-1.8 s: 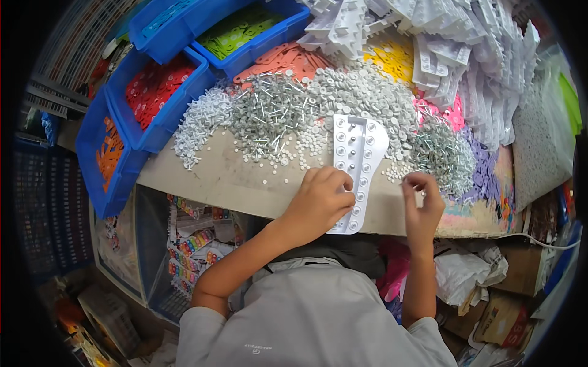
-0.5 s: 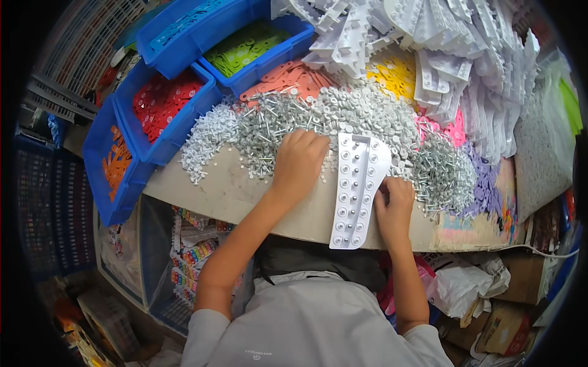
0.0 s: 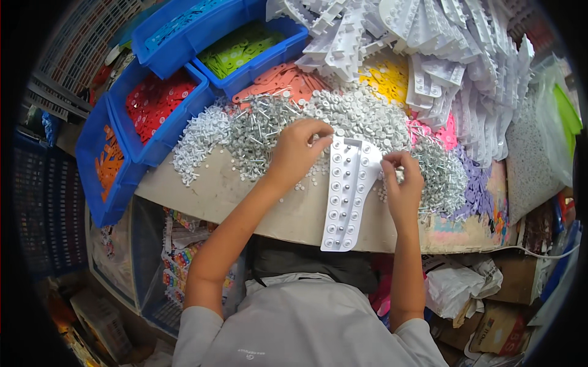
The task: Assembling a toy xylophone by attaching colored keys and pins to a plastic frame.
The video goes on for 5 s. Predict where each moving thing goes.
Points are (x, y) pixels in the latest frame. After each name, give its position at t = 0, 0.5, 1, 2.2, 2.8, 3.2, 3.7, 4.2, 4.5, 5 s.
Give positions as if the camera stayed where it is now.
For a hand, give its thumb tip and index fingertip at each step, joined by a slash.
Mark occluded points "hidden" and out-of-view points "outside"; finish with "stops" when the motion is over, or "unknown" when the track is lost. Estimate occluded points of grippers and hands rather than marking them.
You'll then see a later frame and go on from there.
small white washer: (382, 159) (369, 145) (367, 146) stops
small white washer: hidden hidden hidden (318, 147) (339, 156) (340, 152) (336, 157) stops
left hand: (329, 144)/(328, 137) (339, 143)/(337, 140) (340, 149)/(339, 145) (315, 154)/(315, 148) (334, 159)/(335, 156) (339, 156)/(338, 153) (325, 145)/(325, 142) (320, 149)/(318, 145) (321, 152)/(320, 148) (338, 175)/(336, 171)
right hand: (386, 164)/(389, 161) (370, 148)/(373, 146) (370, 149)/(372, 147) (382, 178)/(384, 175) (383, 179)/(384, 175) (369, 162)/(370, 159) (370, 164)/(371, 162) (399, 189)/(401, 185) (393, 186)/(395, 182) (391, 182)/(392, 178)

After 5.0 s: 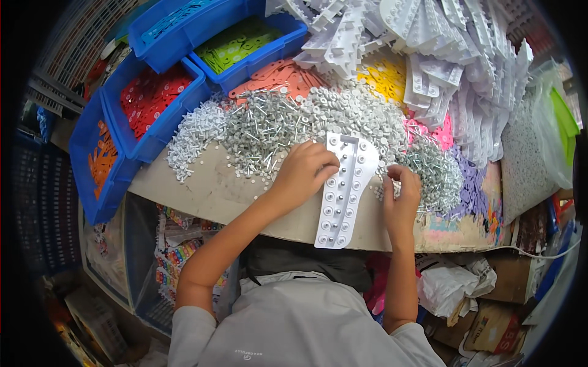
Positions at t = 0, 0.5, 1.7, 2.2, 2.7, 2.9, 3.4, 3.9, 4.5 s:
small white washer: hidden hidden hidden (367, 181) (359, 183) stops
left hand: (335, 173)/(333, 168) (336, 172)/(334, 166) (324, 158)/(323, 153) (333, 182)/(332, 177) (334, 184)/(332, 180) (333, 185)/(331, 181) (328, 175)/(325, 173) (320, 150)/(319, 143) (305, 158)/(311, 151)
right hand: (387, 180)/(388, 176) (365, 172)/(364, 168) (376, 175)/(378, 171) (373, 185)/(374, 181) (360, 188)/(362, 184) (358, 189)/(362, 185) (358, 188)/(362, 186) (384, 181)/(385, 179) (376, 178)/(378, 172)

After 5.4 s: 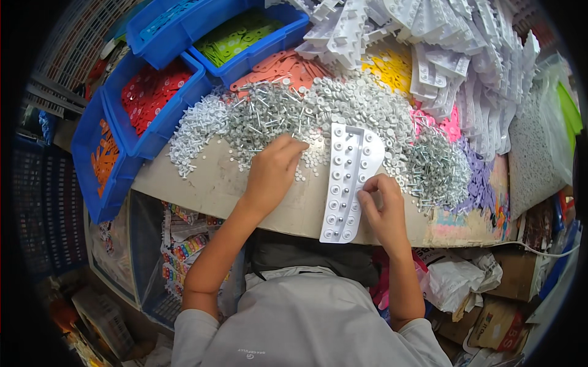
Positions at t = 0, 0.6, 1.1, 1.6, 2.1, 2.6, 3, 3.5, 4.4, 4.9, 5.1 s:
left hand: (301, 155)/(305, 148) (335, 189)/(335, 182) (325, 149)/(321, 146) (320, 148)/(319, 141) (330, 199)/(331, 193) (335, 207)/(333, 201) (336, 209)/(334, 204) (326, 141)/(326, 136) (332, 220)/(332, 216) (333, 223)/(329, 217) (327, 197)/(323, 191)
right hand: (364, 195)/(366, 188) (359, 197)/(362, 192) (360, 197)/(363, 192) (394, 180)/(397, 176) (398, 183)/(402, 182) (358, 209)/(359, 204) (356, 209)/(360, 205) (358, 209)/(361, 206) (397, 179)/(399, 175) (353, 224)/(355, 220) (351, 223)/(354, 219)

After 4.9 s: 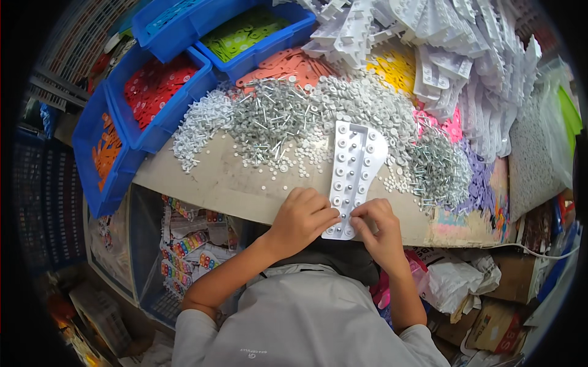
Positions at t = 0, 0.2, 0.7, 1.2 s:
left hand: (336, 220)/(332, 215) (330, 194)/(327, 188) (327, 133)/(328, 131) (322, 205)/(324, 199)
right hand: (355, 222)/(357, 217) (353, 221)/(356, 217) (353, 220)/(357, 217) (401, 180)/(401, 175)

